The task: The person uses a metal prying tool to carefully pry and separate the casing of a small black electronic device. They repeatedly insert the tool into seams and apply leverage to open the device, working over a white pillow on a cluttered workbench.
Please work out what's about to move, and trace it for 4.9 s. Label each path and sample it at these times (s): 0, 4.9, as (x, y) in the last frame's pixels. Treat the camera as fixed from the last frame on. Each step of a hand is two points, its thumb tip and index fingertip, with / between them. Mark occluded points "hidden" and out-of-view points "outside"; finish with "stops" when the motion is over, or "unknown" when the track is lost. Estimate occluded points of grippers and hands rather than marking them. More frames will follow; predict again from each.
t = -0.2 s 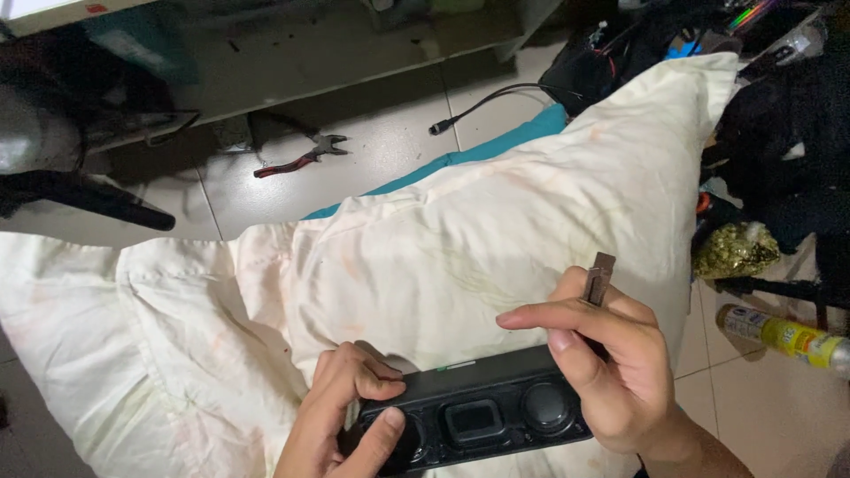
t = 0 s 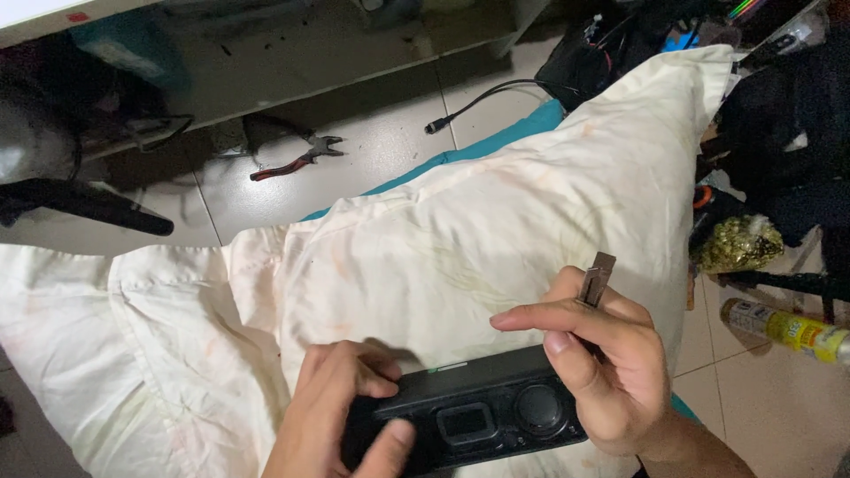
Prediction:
black portable speaker: (467, 414) (488, 414)
metal utility knife: (594, 292) (544, 446)
left hand: (409, 426)/(387, 398) (443, 397)/(452, 381)
right hand: (554, 331)/(500, 319) (599, 421)/(586, 447)

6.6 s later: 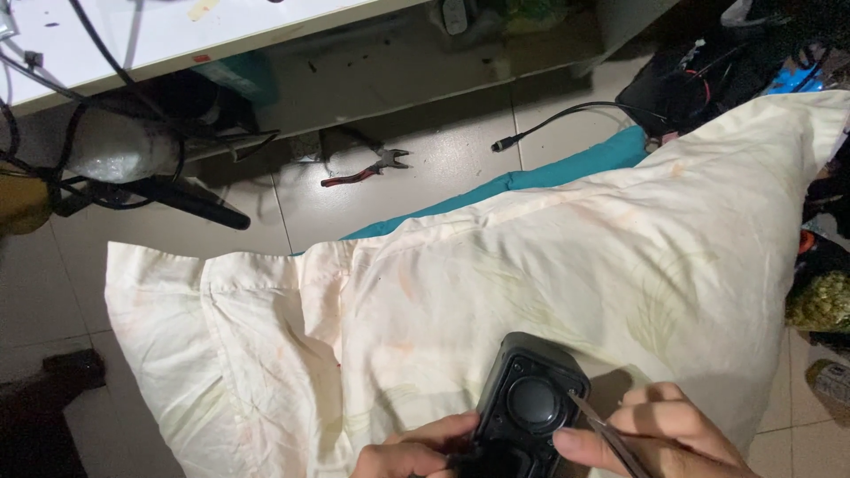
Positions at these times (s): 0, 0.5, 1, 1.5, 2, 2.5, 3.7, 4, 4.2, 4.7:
black portable speaker: (515, 438) (517, 439) (503, 464) (492, 470) (500, 472) (487, 477) (504, 476) stops
metal utility knife: (614, 443) (590, 442) (513, 423) (522, 438) (563, 469) (594, 432) (607, 418) stops
left hand: outside/(440, 474) (486, 463)/(480, 461) (461, 457)/(477, 444) (472, 463)/(479, 415) (466, 467)/(482, 436) (461, 450)/(492, 430) outside/(513, 446) outside/(498, 456) (450, 474)/(491, 446) outside/(487, 446)
right hand: outside/(573, 458) outside/(520, 454) (509, 460)/(489, 451) (518, 469)/(511, 458) (543, 471)/(530, 463) (560, 462)/(538, 435) (579, 436)/(559, 428) (579, 437)/(562, 429) (596, 458)/(560, 431) (574, 425)/(564, 432)

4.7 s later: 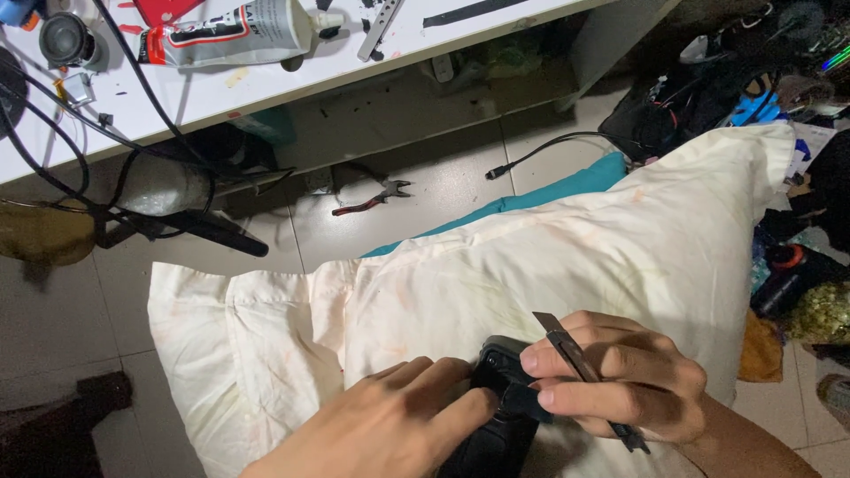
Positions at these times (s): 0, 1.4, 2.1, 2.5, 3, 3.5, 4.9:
black portable speaker: (494, 438) (495, 428) (497, 429) (493, 437) (495, 436) (494, 436) (560, 368)
metal utility knife: (588, 378) (609, 362) (613, 359) (614, 357) (608, 367) (596, 393) (692, 152)
small piece of black tape: (523, 402) (545, 387) (549, 386) (550, 384) (546, 393) (529, 402) hidden
left hand: (468, 449)/(483, 414) (474, 412)/(483, 365) (477, 402)/(481, 375) (458, 420)/(481, 369) (470, 406)/(465, 388) (468, 407)/(482, 353) (477, 123)/(478, 128)
right hand: (559, 386)/(548, 390) (566, 385)/(565, 375) (567, 370)/(572, 373) (566, 369)/(572, 373) (564, 380)/(570, 384) (560, 407)/(547, 402) (658, 144)/(662, 112)

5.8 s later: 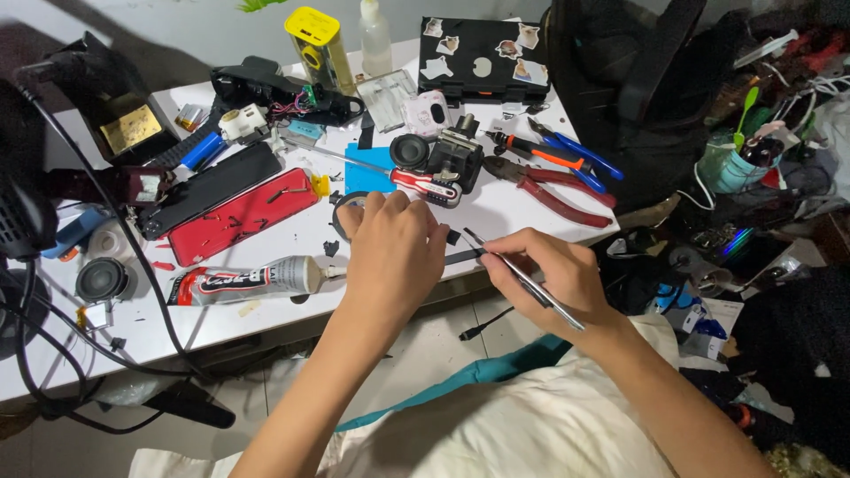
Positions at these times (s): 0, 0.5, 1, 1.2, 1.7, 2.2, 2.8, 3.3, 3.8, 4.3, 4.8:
metal utility knife: (525, 280) (510, 292) (496, 299) (492, 305) (507, 299) (515, 289) (514, 286) (501, 283) (492, 295) (499, 304) (540, 265)
small piece of black tape: (452, 236) (459, 234) (460, 238) (459, 240) (461, 233) (469, 232) (460, 228) stops
left hand: (431, 230)/(424, 238) (440, 232)/(436, 245) (445, 232)/(440, 246) (443, 230)/(437, 242) (446, 226)/(441, 237) (456, 223)/(446, 237) (454, 223)/(437, 232) (442, 225)/(435, 217) (454, 219)/(439, 213) (450, 220)/(437, 215) (444, 223)/(441, 220)
right hand: (487, 254)/(491, 253) (485, 252)/(483, 253) (476, 253)/(475, 260) (475, 256)/(476, 266) (485, 256)/(488, 264) (492, 248)/(489, 250) (491, 246)/(490, 247) (479, 247)/(479, 250) (475, 251)/(477, 258) (478, 260)/(482, 270) (504, 243)/(508, 241)

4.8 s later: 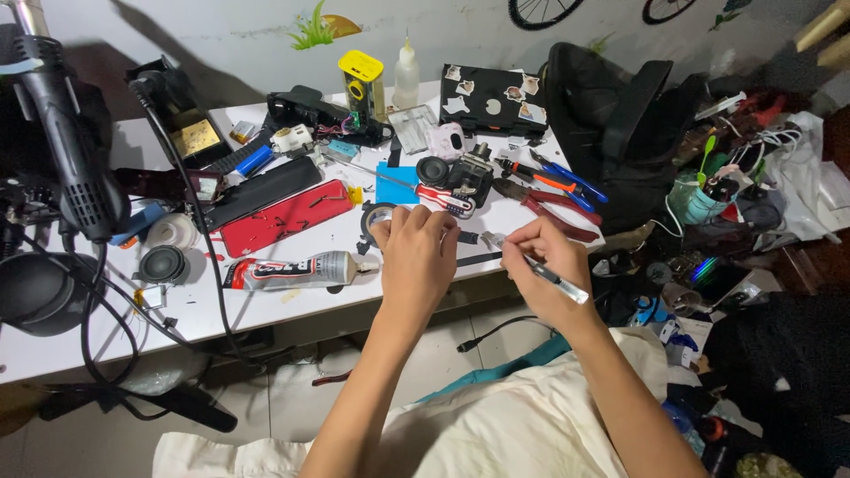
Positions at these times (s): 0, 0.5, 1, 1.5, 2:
left hand: (452, 232)/(450, 229) (455, 231)/(458, 226) (460, 226)/(468, 227) (451, 238)/(455, 227) (457, 237)/(458, 233)

